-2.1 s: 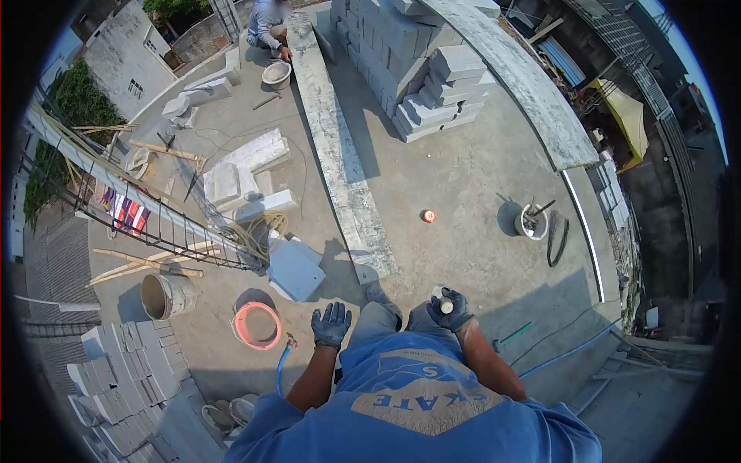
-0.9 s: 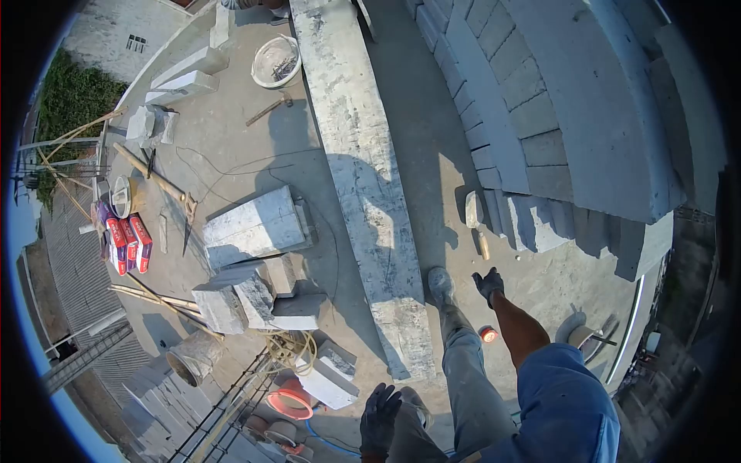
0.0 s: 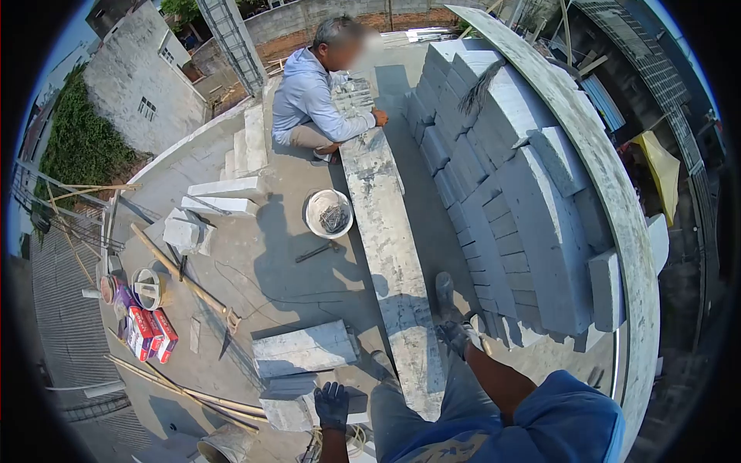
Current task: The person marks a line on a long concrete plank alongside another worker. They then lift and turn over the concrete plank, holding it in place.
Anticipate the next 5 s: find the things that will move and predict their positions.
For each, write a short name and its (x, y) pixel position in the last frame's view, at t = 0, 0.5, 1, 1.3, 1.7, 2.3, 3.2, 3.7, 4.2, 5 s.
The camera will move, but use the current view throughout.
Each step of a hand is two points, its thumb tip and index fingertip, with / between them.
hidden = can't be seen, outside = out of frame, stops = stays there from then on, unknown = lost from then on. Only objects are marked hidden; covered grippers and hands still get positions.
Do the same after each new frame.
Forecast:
long weathered grey-white plank: (379, 208) (379, 208) (379, 208) (384, 211) (383, 197) (385, 198) (380, 201) (382, 197) stops
left hand: (318, 391)/(330, 383) (366, 285)/(371, 279) (372, 274)/(372, 271) (380, 266)/(374, 270) (386, 271)/(380, 277) (384, 277)/(379, 283) (383, 273)/(379, 283) (384, 265)/(377, 273) (386, 274)/(381, 286) (388, 272)/(383, 282)
right hand: (437, 329)/(435, 330) (435, 244)/(433, 250) (424, 243)/(421, 244) (419, 254)/(420, 257) (425, 254)/(425, 261) (419, 244)/(420, 251) (421, 252)/(422, 259) (419, 250)/(424, 258) stops

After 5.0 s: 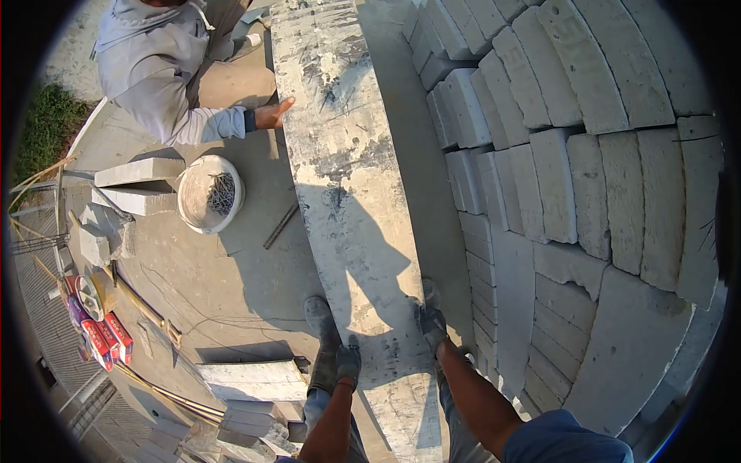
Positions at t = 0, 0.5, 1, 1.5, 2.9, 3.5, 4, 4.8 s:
long weathered grey-white plank: (350, 197) (358, 189) (359, 185) (363, 184) (365, 178) (364, 184) stops
left hand: (355, 339)/(348, 345) (354, 335)/(347, 323) (350, 333)/(347, 321) (355, 339)/(351, 326) (358, 333)/(352, 335) (359, 331)/(352, 332) (361, 328)/(354, 328) (359, 320)/(356, 330)
right hand: (418, 305)/(418, 312) (418, 301)/(421, 306) (417, 295)/(417, 286) (420, 294)/(422, 294) (424, 291)/(424, 300) (424, 285)/(421, 289) (405, 176)/(406, 174) (400, 173)/(404, 177)

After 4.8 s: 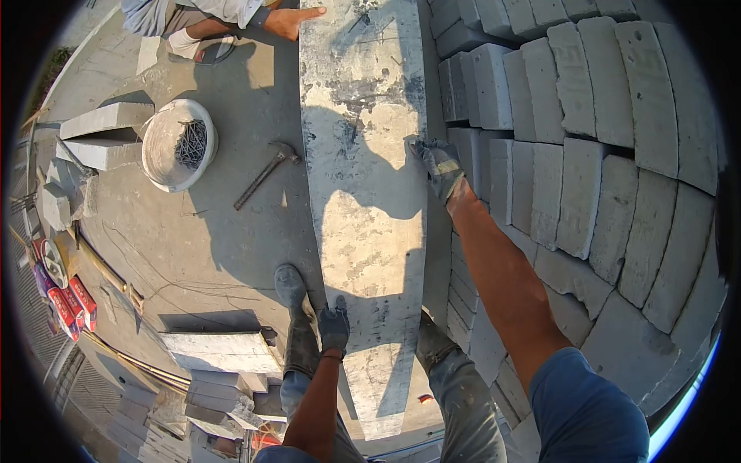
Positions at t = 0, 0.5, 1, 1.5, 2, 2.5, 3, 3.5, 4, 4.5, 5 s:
left hand: (341, 300)/(335, 309) (343, 299)/(338, 305) (342, 301)/(339, 308) (341, 298)/(335, 300) (343, 296)/(334, 297) (341, 304)/(341, 290) (338, 307)/(334, 294) (317, 226)/(314, 220) (342, 210)/(314, 217) stops
right hand: (413, 143)/(415, 147) (410, 139)/(410, 141) (406, 137)/(409, 146) (404, 136)/(400, 144) (406, 139)/(408, 141) (408, 134)/(412, 140) (410, 139)/(412, 138) (406, 142)/(408, 140) (403, 142)/(406, 138) stops

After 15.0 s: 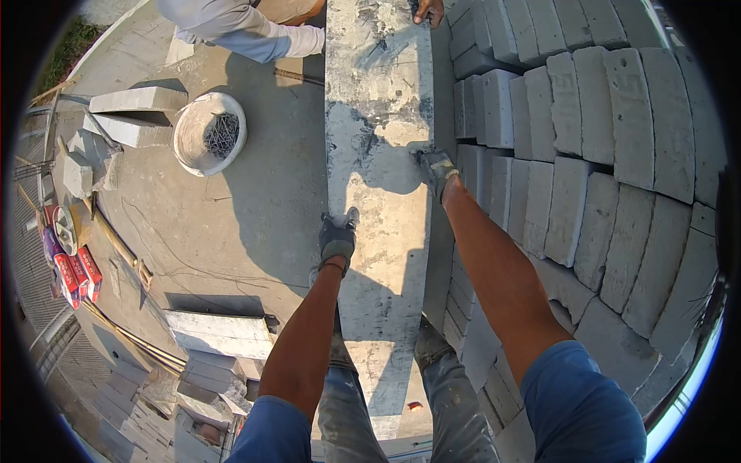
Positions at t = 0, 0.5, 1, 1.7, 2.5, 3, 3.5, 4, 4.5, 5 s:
long weathered grey-white plank: (380, 145) (379, 145) (379, 144) (380, 149) (380, 149) (380, 148) (379, 152) (380, 154) (378, 174) (379, 172)
right hand: (411, 154)/(416, 154) (412, 153)/(416, 153) (413, 153)/(415, 156) (417, 160)/(413, 163) (421, 161)/(415, 164) (420, 160)/(413, 159) (422, 162)/(416, 159) (420, 165)/(410, 161) (435, 152)/(415, 148) (433, 154)/(415, 149)

